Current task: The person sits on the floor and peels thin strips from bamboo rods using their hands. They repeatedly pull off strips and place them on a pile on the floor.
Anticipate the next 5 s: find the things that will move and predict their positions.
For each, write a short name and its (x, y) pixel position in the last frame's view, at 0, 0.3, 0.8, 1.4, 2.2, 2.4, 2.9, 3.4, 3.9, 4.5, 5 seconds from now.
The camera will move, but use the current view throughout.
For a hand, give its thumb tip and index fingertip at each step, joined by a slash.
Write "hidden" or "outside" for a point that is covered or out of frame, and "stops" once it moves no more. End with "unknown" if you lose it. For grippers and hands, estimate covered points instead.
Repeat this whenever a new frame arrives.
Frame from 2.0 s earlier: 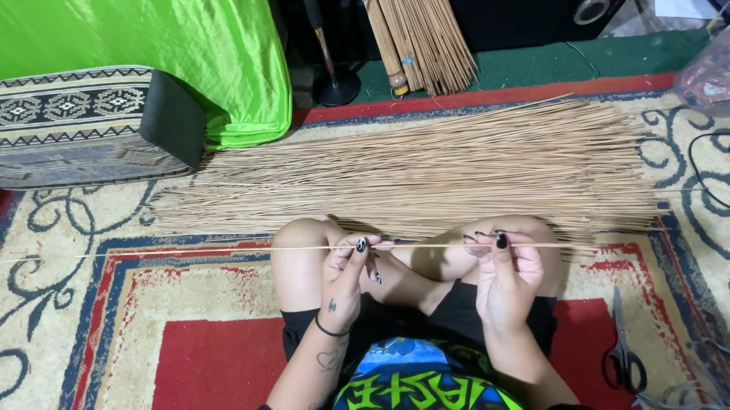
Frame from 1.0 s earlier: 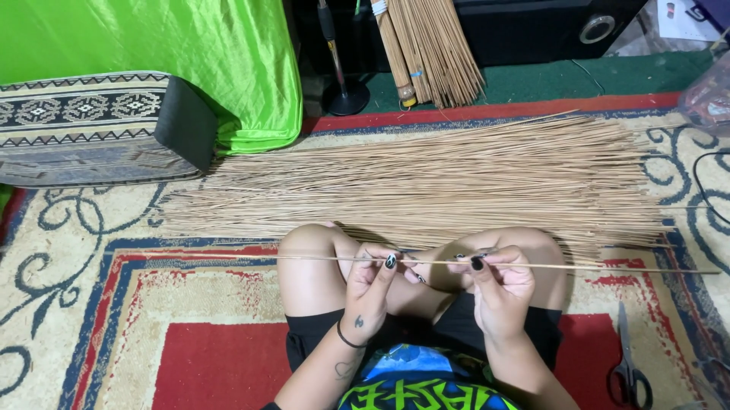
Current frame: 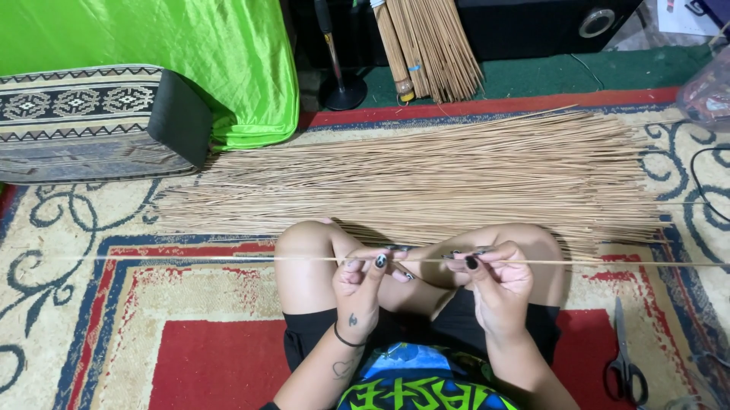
thin bamboo stick: (405, 261) (404, 260) (416, 258) (430, 256) (439, 269) (427, 260) (423, 250) (423, 249) (465, 255) (486, 269) (522, 268)
left hand: (382, 259)/(387, 252) (386, 254)/(392, 250) (378, 256)/(386, 249) (382, 254)/(384, 248) (406, 267)/(407, 262) (367, 253)/(371, 247) (391, 253)/(392, 244) (386, 252)/(386, 243) (397, 250)/(399, 249) (411, 262)/(415, 253) (404, 265)/(406, 254)
right hand: (472, 261)/(481, 259) (469, 262)/(476, 261) (495, 257)/(505, 255) (480, 259)/(490, 259) (461, 269)/(474, 268) (487, 261)/(494, 258) (455, 258)/(483, 200) (445, 253)/(473, 185) (488, 250)/(503, 256) (466, 267)/(482, 265) (508, 263)/(518, 262)

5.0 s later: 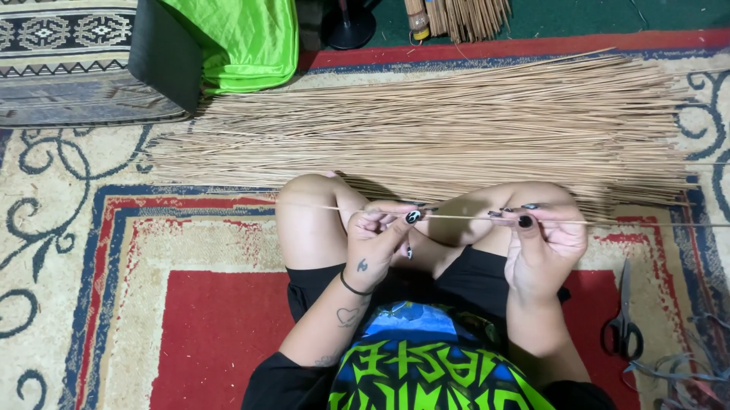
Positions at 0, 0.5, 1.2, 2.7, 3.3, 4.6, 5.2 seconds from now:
thin bamboo stick: (542, 221) (538, 230) (568, 235) (645, 225) (651, 221) (634, 223) (595, 220)
left hand: (413, 216)/(415, 204) (409, 217)/(409, 211) (405, 218)/(403, 210) (378, 212)/(377, 211) (367, 209)/(374, 208) (367, 208)/(370, 209) (377, 202)/(373, 201)
right hand: (526, 216)/(537, 215) (503, 223)/(516, 217) (493, 222)/(506, 220) (535, 209)/(549, 213) (515, 213)/(528, 214) (495, 214)/(506, 213) (493, 211)/(503, 212)

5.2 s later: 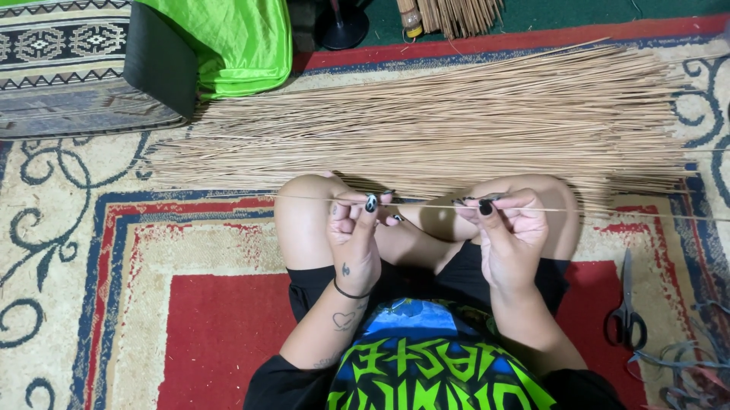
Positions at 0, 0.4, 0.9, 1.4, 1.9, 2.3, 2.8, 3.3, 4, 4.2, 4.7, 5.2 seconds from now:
thin bamboo stick: (587, 212) (565, 214) (558, 220) (539, 217) (514, 214) (503, 220) (461, 217) (444, 220) (444, 222) (434, 215) (427, 219) (428, 219)
left hand: (371, 202)/(367, 201) (381, 206)/(380, 204) (396, 213)/(398, 206) (396, 215)/(393, 209) (380, 210)/(380, 210) (381, 209)/(377, 210) (403, 220)/(392, 217) (395, 218)/(388, 217) (420, 223)/(413, 215) (377, 208)/(375, 204) (400, 217)/(397, 211) (393, 213)/(390, 209)
right hand: (486, 207)/(497, 208) (490, 208)/(499, 210) (459, 218)/(467, 217) (472, 217)/(479, 212) (479, 213)/(488, 212) (480, 215)/(488, 214) (478, 216)/(487, 216) (468, 221)/(476, 220) (472, 219)/(485, 220) (473, 218)/(484, 217) (476, 219)/(479, 218) (475, 216)/(483, 213)

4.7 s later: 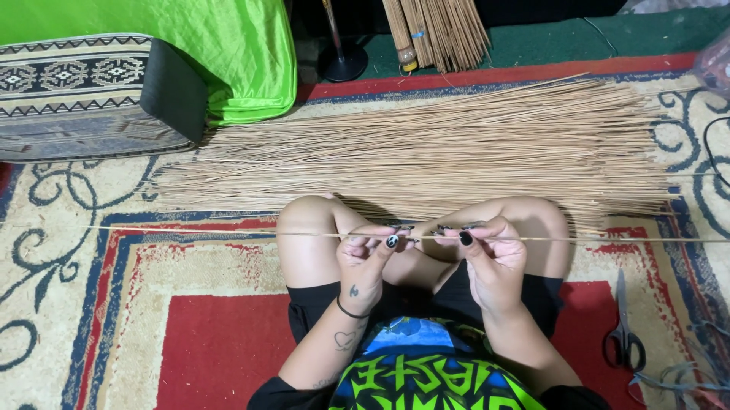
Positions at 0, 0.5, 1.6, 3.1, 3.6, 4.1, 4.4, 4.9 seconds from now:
thin bamboo stick: (422, 237) (423, 237) (422, 242) (415, 235) (381, 243) (365, 244) (376, 235) (318, 245)
left hand: (396, 235)/(394, 229) (390, 231)/(387, 228) (402, 242)/(401, 233) (387, 232)/(387, 225) (412, 243)/(414, 237) (409, 241)/(407, 237) (394, 234)/(393, 230) (405, 242)/(402, 237)
right hand: (468, 236)/(471, 236) (468, 234)/(476, 231) (466, 242)/(471, 236) (472, 240)/(482, 241) (472, 238)/(484, 237) (471, 242)/(484, 239) (482, 235)/(486, 233) (479, 237)/(486, 239)

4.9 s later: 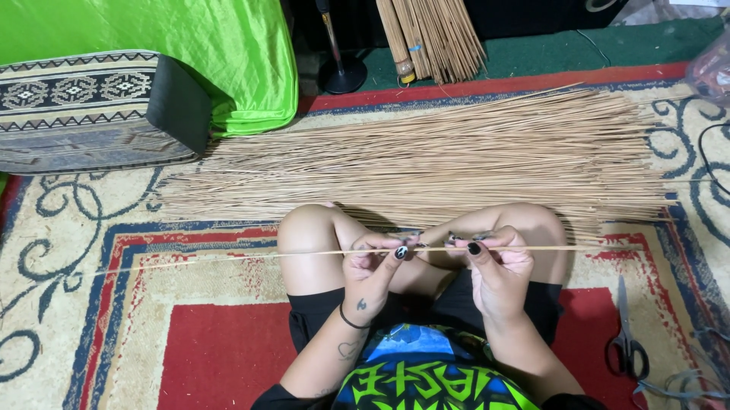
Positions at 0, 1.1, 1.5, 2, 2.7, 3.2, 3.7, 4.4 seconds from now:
thin bamboo stick: (319, 253) (250, 243) (222, 245) (207, 246) (189, 227) (189, 241) (188, 252) (278, 238)
left hand: (405, 249)/(402, 245) (411, 245)/(405, 240) (400, 246)/(392, 244) (400, 245)/(393, 241) (380, 237)/(376, 233) (369, 234)/(370, 231) (371, 237)/(366, 238) (357, 232)/(372, 233)
right hand: (478, 244)/(485, 246) (465, 244)/(473, 245) (459, 247)/(469, 247) (474, 243)/(479, 241) (486, 242)/(489, 241) (496, 235)/(498, 228) (499, 237)/(498, 231) (507, 230)/(500, 226)

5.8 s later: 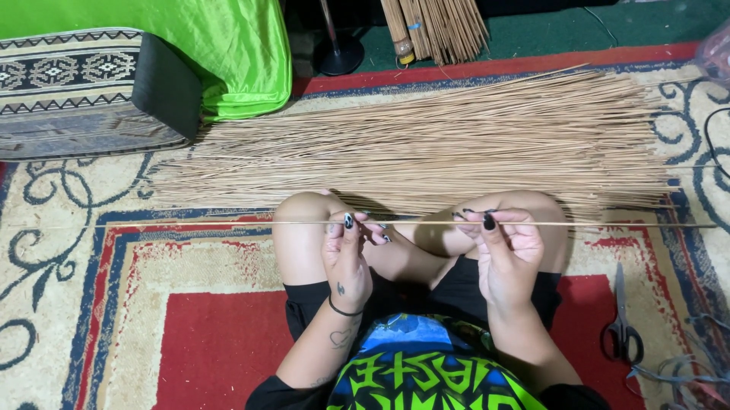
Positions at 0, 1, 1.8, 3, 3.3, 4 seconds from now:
thin bamboo stick: (388, 222) (397, 234) (380, 248) (366, 241) stops
thin bamboo stick: hidden hidden hidden (393, 155) (360, 203) (285, 217)
left hand: (348, 220)/(363, 217) (421, 255)/(426, 231) (414, 258)/(417, 249) (416, 240)/(410, 210) (376, 212)/(383, 206) (309, 209)/(314, 216)
right hand: (490, 220)/(494, 216) (458, 232)/(462, 234) (429, 166)/(429, 152) (446, 164)/(444, 160) (428, 208)/(428, 208) (530, 195)/(530, 190)

